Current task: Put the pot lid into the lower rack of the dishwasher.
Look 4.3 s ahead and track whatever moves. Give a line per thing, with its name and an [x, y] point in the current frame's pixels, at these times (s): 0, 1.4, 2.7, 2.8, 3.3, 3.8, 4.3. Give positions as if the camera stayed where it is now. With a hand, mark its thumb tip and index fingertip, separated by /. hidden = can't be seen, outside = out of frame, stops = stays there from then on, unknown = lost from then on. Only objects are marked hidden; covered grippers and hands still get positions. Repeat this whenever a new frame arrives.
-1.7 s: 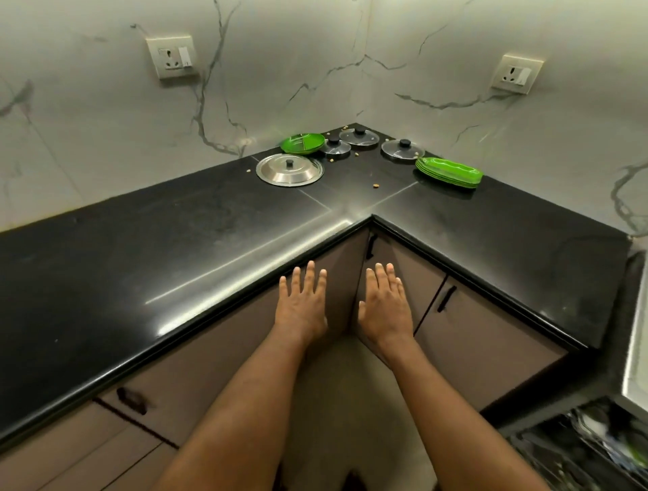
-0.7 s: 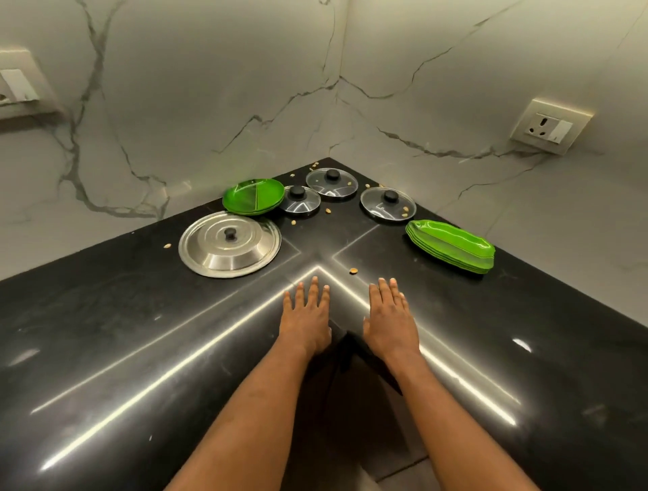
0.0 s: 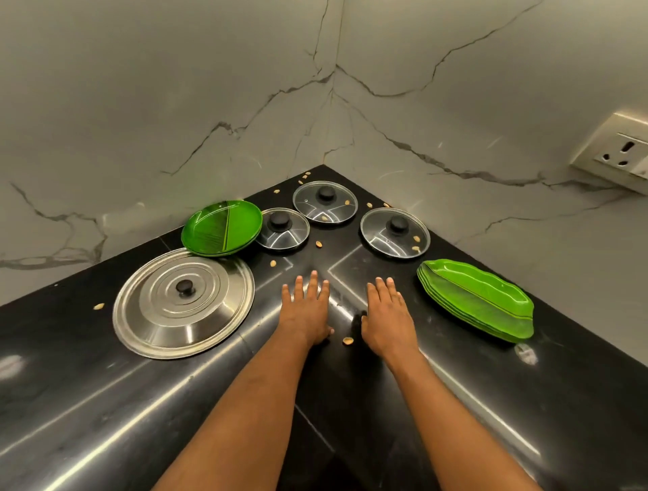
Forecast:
large glass pot lid with black knob: [395, 233] [385, 235] [370, 286] [373, 300] [373, 405] outside outside
left hand: [332, 326]/[323, 274] [340, 309]/[344, 258] [332, 339]/[311, 296] [331, 355]/[312, 306] [307, 461]/[289, 391] outside outside
right hand: [367, 310]/[372, 275] [383, 228]/[399, 224] [369, 283]/[379, 274] [371, 300]/[383, 287] [366, 407]/[384, 385] outside outside

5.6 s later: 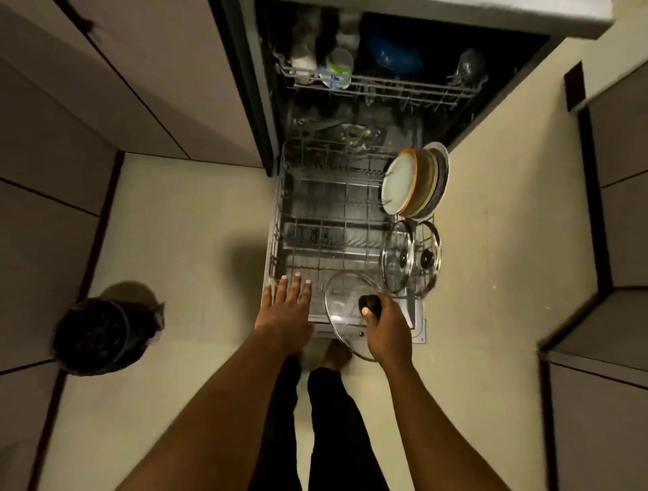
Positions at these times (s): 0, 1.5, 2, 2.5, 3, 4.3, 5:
large glass pot lid with black knob: [359, 312] [380, 261] [379, 252] [388, 252] [385, 251] [381, 255] [381, 255]
left hand: [314, 318]/[309, 274] [352, 311]/[351, 276] [356, 312]/[350, 277] [354, 315]/[351, 278] [355, 315]/[351, 278] [319, 304]/[329, 270] [146, 239]/[113, 176]
right hand: [368, 308]/[376, 296] [386, 257]/[380, 266] [382, 257]/[389, 256] [395, 254]/[402, 254] [392, 248]/[399, 242] [362, 284]/[371, 260] [196, 216]/[168, 162]

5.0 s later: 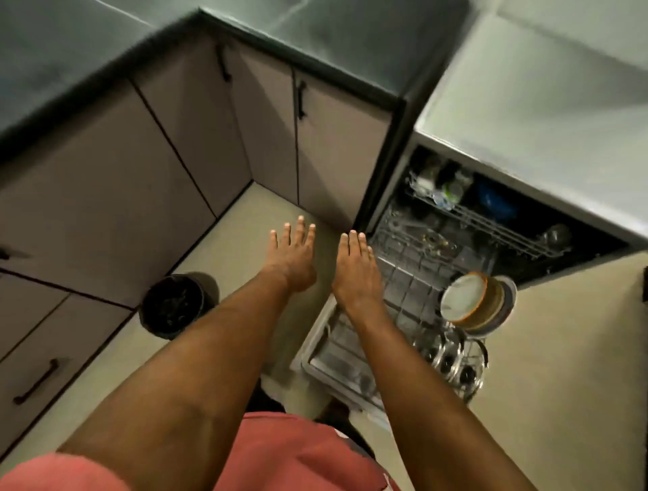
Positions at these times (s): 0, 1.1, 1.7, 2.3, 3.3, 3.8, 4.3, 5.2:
left hand: [305, 262]/[306, 218] [152, 64]/[137, 20] outside outside outside outside outside outside
right hand: [344, 262]/[345, 224] [182, 51]/[176, 7] outside outside outside outside outside outside

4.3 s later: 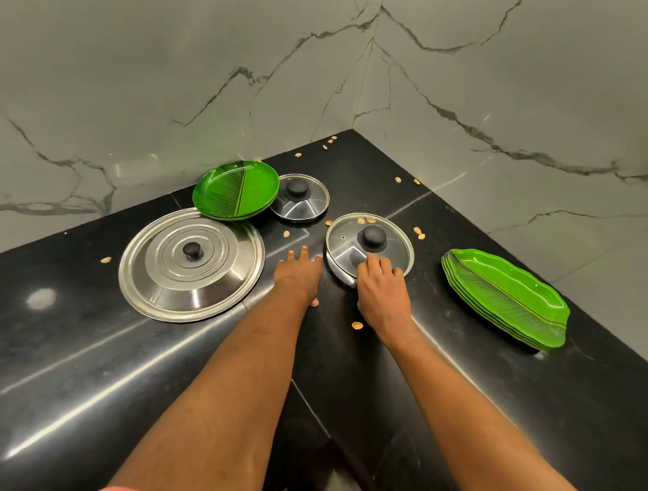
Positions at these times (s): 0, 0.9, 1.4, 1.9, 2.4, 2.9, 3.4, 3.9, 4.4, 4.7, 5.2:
medium glass pot lid with black knob: [370, 248] [381, 279] [431, 281] [430, 334] [392, 443] outside outside hidden hidden hidden outside
left hand: [311, 301]/[316, 253] [330, 349]/[315, 312] [336, 373]/[317, 324] [330, 428]/[319, 360] outside/[277, 430] outside outside unknown
right hand: [372, 288]/[368, 284] [393, 303]/[399, 307] [456, 292]/[477, 261] [452, 365]/[457, 360] outside outside unknown

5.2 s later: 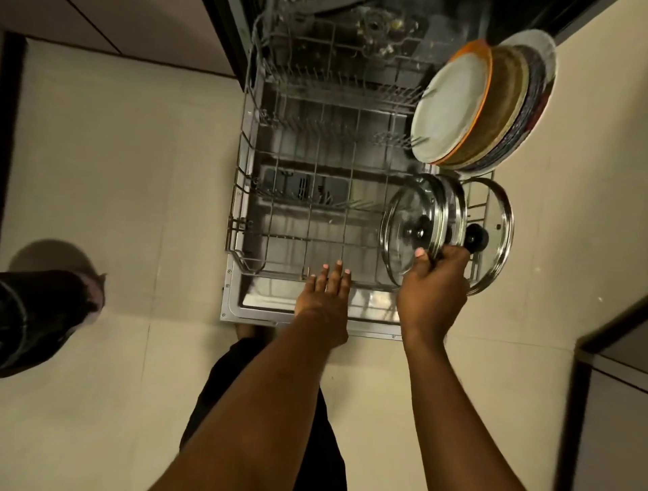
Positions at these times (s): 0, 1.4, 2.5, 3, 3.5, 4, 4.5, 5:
medium glass pot lid with black knob: [414, 230] [401, 221] [396, 230] [383, 226] [385, 225] [386, 233] [386, 233] hidden
left hand: [342, 324]/[345, 265] [343, 331]/[344, 267] [345, 333]/[345, 267] [342, 332]/[346, 267] [342, 328]/[347, 267] [255, 297]/[265, 237] outside unknown
right hand: [427, 251]/[439, 249] [414, 210]/[429, 212] [403, 234]/[420, 230] [404, 226]/[413, 218] [401, 242]/[402, 238] [327, 275]/[351, 244] [81, 301]/[79, 147] unknown

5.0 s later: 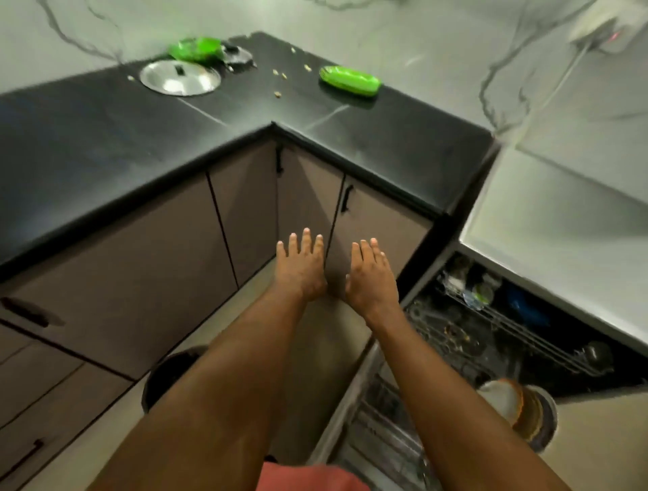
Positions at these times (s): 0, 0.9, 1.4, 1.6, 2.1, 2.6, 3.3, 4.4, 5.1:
small glass pot lid with black knob: [236, 57] [236, 57] [236, 57] [236, 57] [236, 57] [234, 55] [249, 72] [275, 78] [271, 90]
left hand: [318, 270]/[317, 230] [235, 147]/[231, 116] [245, 124]/[230, 99] [245, 112]/[232, 85] [232, 102]/[229, 73] [240, 91]/[235, 83] [232, 78]/[232, 73] [245, 105]/[233, 92] [258, 121]/[238, 103]
right hand: [351, 271]/[357, 238] [262, 138]/[264, 111] [262, 107]/[261, 87] [260, 95]/[259, 78] [246, 74]/[244, 60] [239, 59]/[238, 60] [260, 82]/[255, 78] [287, 49]/[289, 62] [283, 78]/[281, 77]

